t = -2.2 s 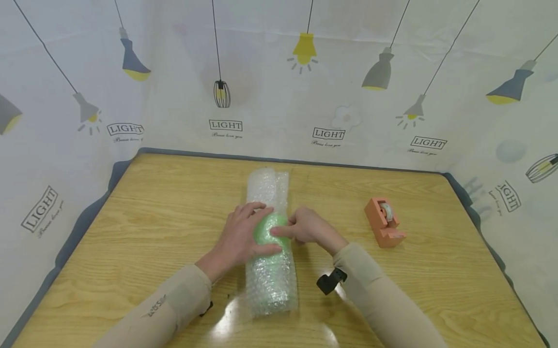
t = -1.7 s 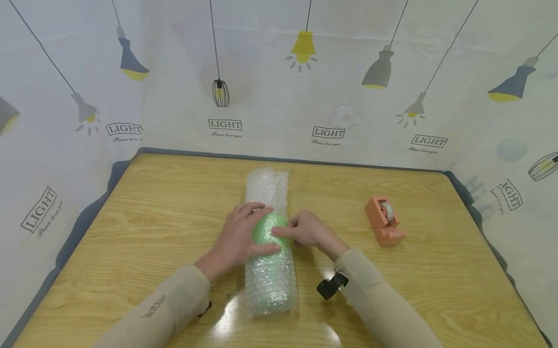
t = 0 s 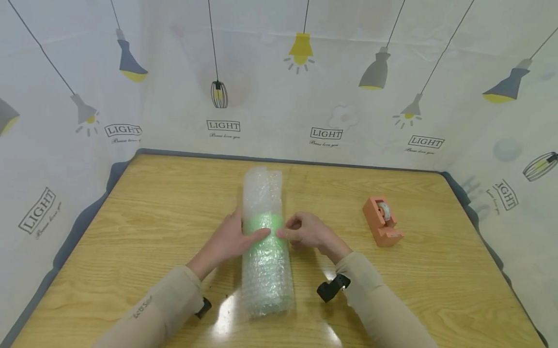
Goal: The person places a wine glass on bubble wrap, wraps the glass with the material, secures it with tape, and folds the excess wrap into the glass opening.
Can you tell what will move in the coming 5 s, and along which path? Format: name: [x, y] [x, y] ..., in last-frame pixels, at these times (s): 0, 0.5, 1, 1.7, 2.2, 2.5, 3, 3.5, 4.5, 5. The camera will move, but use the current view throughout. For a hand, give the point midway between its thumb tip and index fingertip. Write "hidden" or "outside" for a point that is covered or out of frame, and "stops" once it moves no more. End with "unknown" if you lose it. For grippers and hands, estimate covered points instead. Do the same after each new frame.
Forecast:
green wine glass in bubble wrap: [266, 240] [265, 239] [267, 230] [276, 206] [280, 194] [283, 193] [282, 197] stops
left hand: [264, 217] [263, 223] [268, 211] [273, 190] [275, 187] [276, 181] [276, 188] [273, 189] [274, 181] [273, 184]
right hand: [283, 228] [281, 225] [281, 217] [290, 193] [296, 189] [298, 188] [295, 196] [298, 187] [293, 186] [292, 186]

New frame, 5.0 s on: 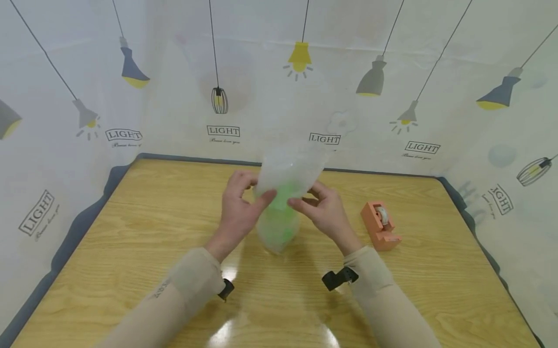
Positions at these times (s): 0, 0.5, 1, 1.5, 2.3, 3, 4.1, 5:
left hand: [273, 188] [273, 185] [270, 184] [268, 187] [266, 177] [277, 178] [274, 180] [281, 185]

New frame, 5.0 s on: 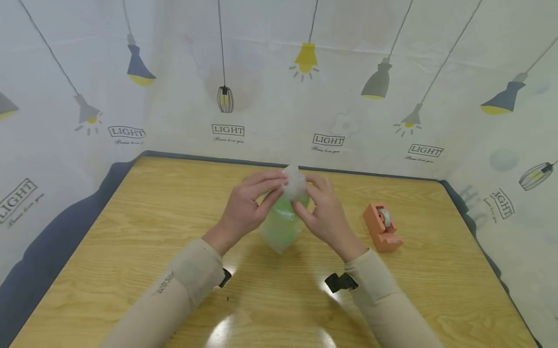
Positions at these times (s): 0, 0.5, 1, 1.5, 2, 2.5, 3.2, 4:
left hand: [287, 186] [287, 187] [281, 188] [281, 206] [283, 211] stops
right hand: [294, 192] [292, 186] [291, 190] [291, 196] [288, 204] [288, 204] [286, 209] [285, 211]

